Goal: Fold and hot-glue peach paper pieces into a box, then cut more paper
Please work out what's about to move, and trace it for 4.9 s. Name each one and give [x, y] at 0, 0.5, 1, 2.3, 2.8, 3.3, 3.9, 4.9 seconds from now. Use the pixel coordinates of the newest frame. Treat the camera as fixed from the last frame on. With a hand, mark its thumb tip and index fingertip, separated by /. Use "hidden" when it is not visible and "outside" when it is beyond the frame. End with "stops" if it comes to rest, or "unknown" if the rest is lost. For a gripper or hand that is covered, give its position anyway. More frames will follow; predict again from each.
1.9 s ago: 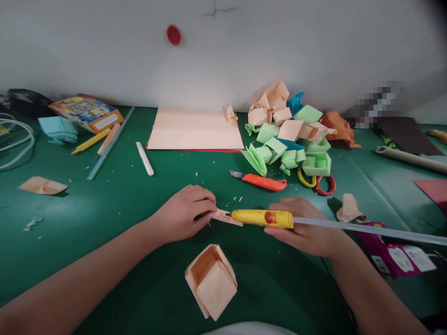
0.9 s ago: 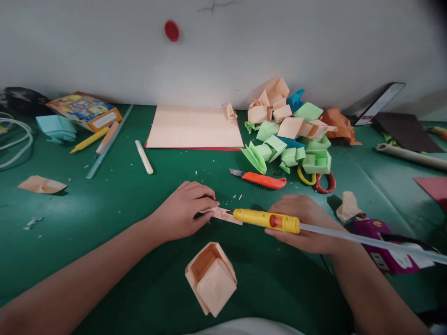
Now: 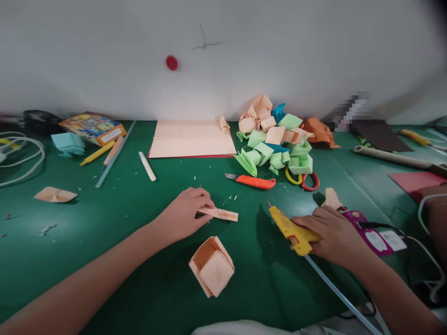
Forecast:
yellow hot glue gun: [293, 232] [292, 212] [283, 211] [294, 213] stops
folded peach paper strip: [219, 214] [211, 205] [216, 197] [231, 268] [228, 284] [232, 273] [222, 268] [211, 274]
left hand: [209, 214]/[212, 211] [203, 208]/[205, 201] [209, 201]/[212, 203] [221, 271]/[225, 277] [220, 280]/[227, 288] [224, 262]/[220, 262] [203, 262]/[212, 271] [194, 281]/[212, 284]
right hand: [298, 232]/[292, 225] [299, 213]/[291, 207] [293, 224]/[286, 206] [254, 235]/[251, 242] [255, 253]/[251, 263] [257, 270]/[254, 281] [248, 255]/[242, 273] [236, 254]/[226, 270]

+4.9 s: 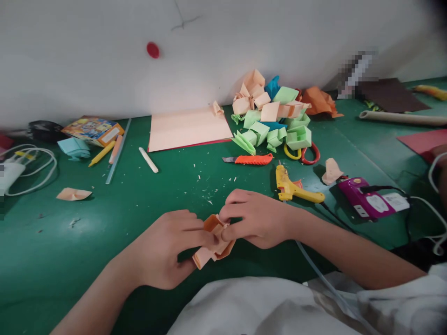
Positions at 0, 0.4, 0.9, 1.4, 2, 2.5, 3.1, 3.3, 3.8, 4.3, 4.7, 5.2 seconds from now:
folded peach paper strip: [213, 244] [212, 245] [211, 244] [210, 244] [215, 247] [230, 209] [234, 155] [239, 153] [242, 142] [236, 149] [234, 155] [236, 158]
peach paper box: [217, 239] [216, 240] [216, 240] [216, 240] [219, 237] [212, 200] [229, 127] [226, 125] [212, 130] [206, 138] [200, 144] [201, 151]
left hand: [199, 250]/[215, 251] [197, 251]/[212, 248] [196, 251]/[212, 248] [196, 249]/[210, 246] [206, 247]/[213, 211] [210, 207]/[205, 179] [222, 136]/[236, 108] [222, 138]/[231, 105] [217, 151]/[199, 112] [216, 156]/[197, 118] [219, 170]/[197, 116] [220, 173]/[201, 121]
right hand: [235, 226]/[227, 240] [234, 226]/[223, 239] [232, 227]/[222, 239] [232, 229]/[220, 239] [256, 221]/[234, 233] [321, 221]/[314, 195] [326, 191]/[309, 185] [328, 190]/[308, 183] [257, 171]/[251, 159] [242, 178]/[237, 157] [247, 191]/[244, 137] [253, 194]/[245, 138]

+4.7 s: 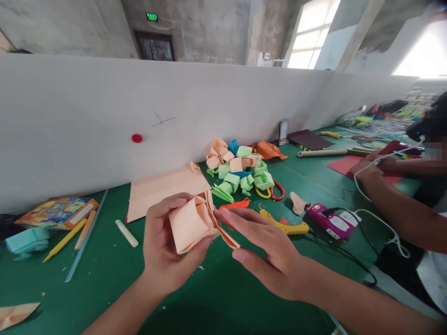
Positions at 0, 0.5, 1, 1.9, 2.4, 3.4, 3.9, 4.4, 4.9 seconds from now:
folded peach paper strip: [218, 224] [220, 227] [221, 230] [229, 239] [232, 239] [232, 240] [228, 217] [250, 160] hidden
peach paper box: [191, 224] [191, 233] [192, 235] [201, 247] [206, 251] [206, 247] [208, 201] [235, 162] [234, 170]
left hand: [209, 237]/[186, 204] [211, 240]/[190, 209] [211, 243]/[191, 213] [219, 255]/[202, 222] [224, 262]/[208, 230] [223, 258]/[205, 227] [214, 207]/[206, 183] [240, 161]/[237, 153] [214, 172]/[207, 162]
right hand: [235, 254]/[222, 213] [241, 256]/[222, 215] [241, 257]/[220, 225] [244, 230]/[234, 204] [236, 238]/[237, 211] [239, 248]/[230, 206] [270, 252]/[261, 202] [298, 254]/[290, 232] [299, 250]/[291, 230]

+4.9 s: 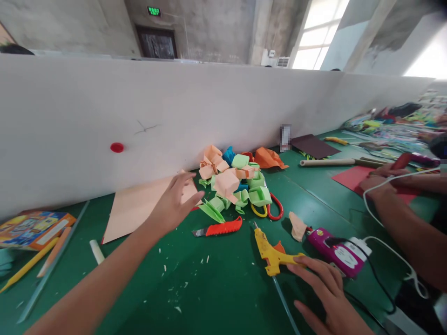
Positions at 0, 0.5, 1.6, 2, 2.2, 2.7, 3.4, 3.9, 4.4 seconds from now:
left hand: [201, 194]/[195, 179] [165, 292]/[172, 292] [168, 289]/[171, 293] [166, 286]/[170, 290] [164, 290]/[169, 296] [166, 250]/[172, 244] unknown
right hand: [298, 294]/[289, 268] [299, 274]/[287, 257] [310, 254]/[294, 240] [305, 250]/[289, 240] [307, 252]/[289, 236] [290, 328]/[267, 318] outside [205, 297]/[194, 302] [172, 249]/[163, 251]

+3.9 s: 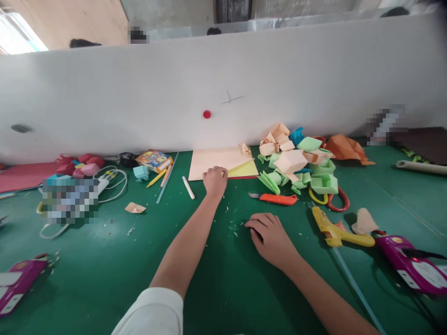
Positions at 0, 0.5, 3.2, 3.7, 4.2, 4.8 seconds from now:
peach paper sheet: hidden [219, 160] [223, 237] stops
right hand: [254, 229]/[246, 229] [232, 193]/[226, 192] unknown

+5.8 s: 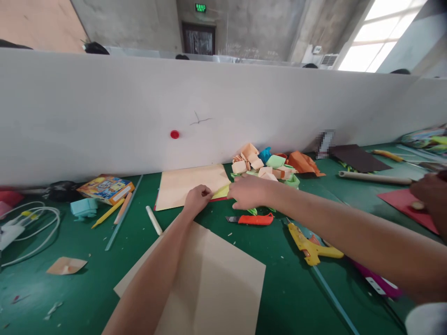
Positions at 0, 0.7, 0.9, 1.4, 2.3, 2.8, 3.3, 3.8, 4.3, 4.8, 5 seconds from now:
peach paper sheet: [200, 283] [200, 283] [200, 283] [196, 298] [195, 309] [201, 287] [202, 278] [190, 279] [194, 279] [190, 275] [192, 275]
white pen-shaped stick: [154, 221] [154, 221] [154, 221] [127, 225] [122, 228] stops
right hand: [234, 209]/[232, 205] [259, 236]/[247, 221] [258, 234]/[245, 219] outside/[216, 293] outside/[219, 309] [244, 289]/[235, 255] [231, 272]/[221, 238] [211, 246]/[200, 235] [206, 264]/[187, 272] [207, 264]/[189, 279] [206, 266]/[194, 282]

